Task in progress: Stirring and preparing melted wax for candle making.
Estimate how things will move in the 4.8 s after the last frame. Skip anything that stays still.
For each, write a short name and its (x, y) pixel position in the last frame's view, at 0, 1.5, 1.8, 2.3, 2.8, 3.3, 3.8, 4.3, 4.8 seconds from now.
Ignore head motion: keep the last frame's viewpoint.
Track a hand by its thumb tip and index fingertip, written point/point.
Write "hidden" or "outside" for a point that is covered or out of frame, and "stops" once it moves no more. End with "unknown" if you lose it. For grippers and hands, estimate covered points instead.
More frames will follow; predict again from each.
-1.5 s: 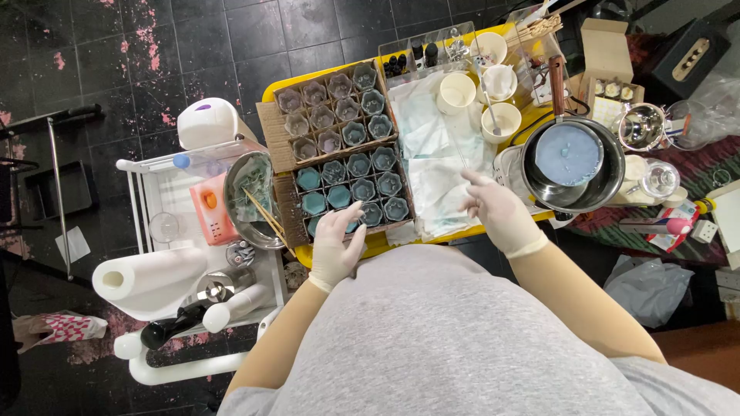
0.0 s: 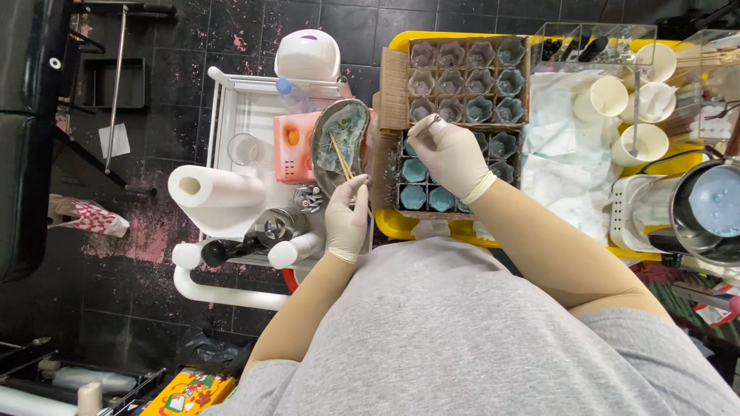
long metal stirring spoon: (425, 127) (423, 156) (430, 150) (423, 153) (424, 153) (422, 155) (431, 155) (409, 154) (418, 145)
left hand: (365, 188)/(366, 178) (379, 190)/(376, 171) stops
right hand: (412, 140)/(414, 137) (411, 160)/(412, 157) (418, 155)/(421, 153) (410, 157)/(410, 155) (409, 157)/(411, 156) (411, 159)/(412, 158) (417, 158)/(419, 158) (410, 164)/(407, 161) (414, 156)/(411, 154)

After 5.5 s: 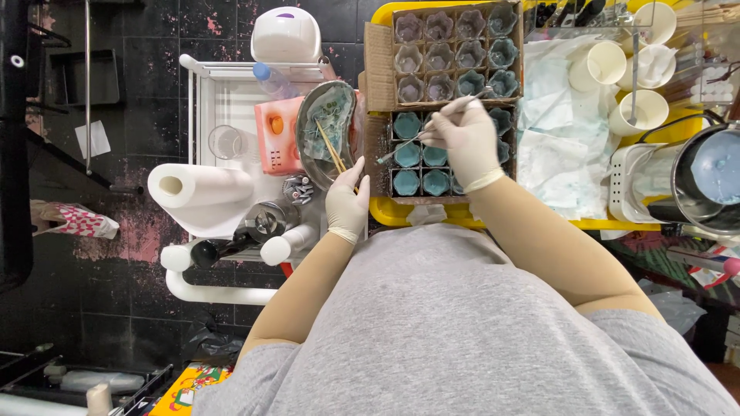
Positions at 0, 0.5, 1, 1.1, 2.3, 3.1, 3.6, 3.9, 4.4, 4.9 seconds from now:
long metal stirring spoon: (430, 127) (729, 191) outside outside outside (712, 173) (519, 116) (453, 114) (444, 120) (460, 112)
left hand: (367, 177)/(362, 157) (366, 167)/(356, 147) (481, 160)/(477, 136) (507, 166)/(505, 144) (520, 173)/(516, 152) (442, 180)/(440, 162) (409, 194)/(396, 176) (434, 196)/(399, 168) (437, 201)/(405, 172) (436, 202)/(404, 171)
right hand: (436, 113)/(445, 111) outside outside outside outside (731, 166)/outside (495, 128)/(507, 122) (437, 135)/(450, 128) (436, 134)/(441, 131) (441, 128)/(450, 126)

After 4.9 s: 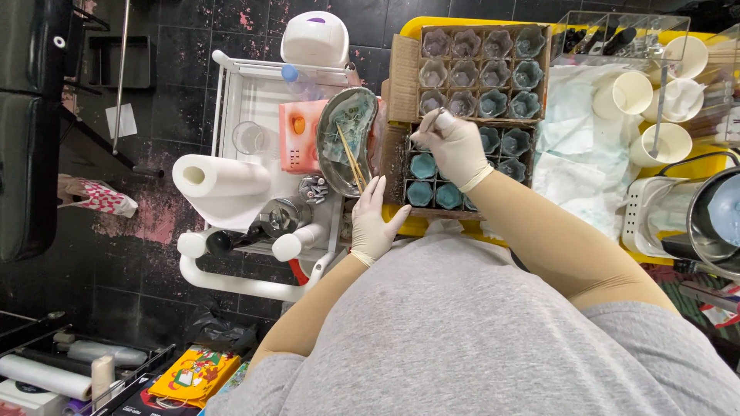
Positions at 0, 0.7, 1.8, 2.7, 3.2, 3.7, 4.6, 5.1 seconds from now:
long metal stirring spoon: (434, 122) (423, 128) (414, 136) (409, 138) (410, 139) (410, 139) (415, 135) (428, 121)
right hand: (415, 136)/(423, 135) (411, 145)/(414, 143) (405, 155)/(411, 151) (398, 157)/(405, 152) (401, 156)/(406, 151) (399, 157)/(406, 152) (402, 156)/(409, 151) (409, 137)/(416, 135)

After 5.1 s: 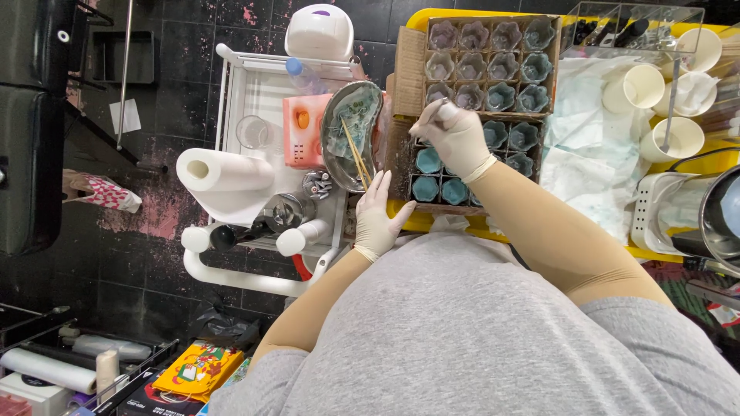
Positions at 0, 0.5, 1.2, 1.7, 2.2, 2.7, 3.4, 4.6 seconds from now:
long metal stirring spoon: (432, 116) (428, 119) (422, 124) (418, 129) (423, 126) (421, 132) (412, 148) (401, 149)
right hand: (413, 131)/(420, 129) (413, 137)/(420, 132) (409, 146)/(420, 139) (410, 148)/(418, 142) (415, 142)/(421, 137) (405, 157)/(413, 151) (407, 168)/(410, 162) (399, 170)/(405, 162)

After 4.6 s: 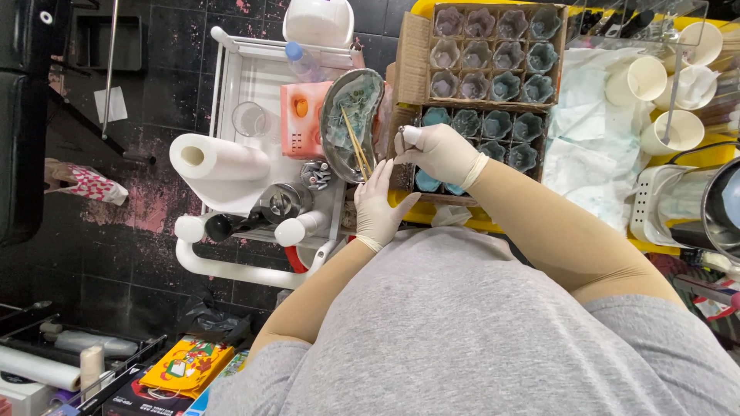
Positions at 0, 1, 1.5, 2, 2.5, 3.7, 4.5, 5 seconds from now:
long metal stirring spoon: (404, 139) (407, 135) (441, 112) (560, 137) (462, 108) outside outside outside
left hand: (419, 195)/(388, 160) (419, 194)/(386, 159) (419, 194)/(387, 159) (410, 181)/(384, 148) (407, 170)/(370, 136) (427, 155)/(408, 114) (460, 175)/(451, 132) (461, 175)/(449, 133)
right hand: (400, 161)/(407, 152) (400, 155)/(409, 147) (435, 111)/(442, 106) (578, 126)/(592, 126) (461, 103)/(472, 102) outside outside outside

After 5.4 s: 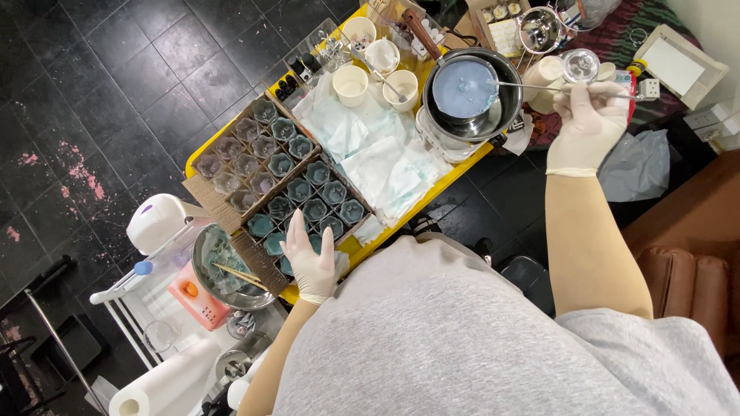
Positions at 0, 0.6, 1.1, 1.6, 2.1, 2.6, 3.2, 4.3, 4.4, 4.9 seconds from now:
long metal stirring spoon: (564, 89) (577, 82) (581, 80) (578, 87) (586, 85) (586, 83) (590, 79) (578, 84) (581, 84) (590, 79)
right hand: (582, 82)/(595, 88) (595, 68)/(607, 76) (592, 67)/(605, 70) (591, 79)/(610, 80) (596, 74)/(612, 75) (601, 68)/(616, 71) (604, 64)/(617, 65) (593, 69)/(605, 73) (595, 69)/(608, 73) (611, 67)/(623, 70)

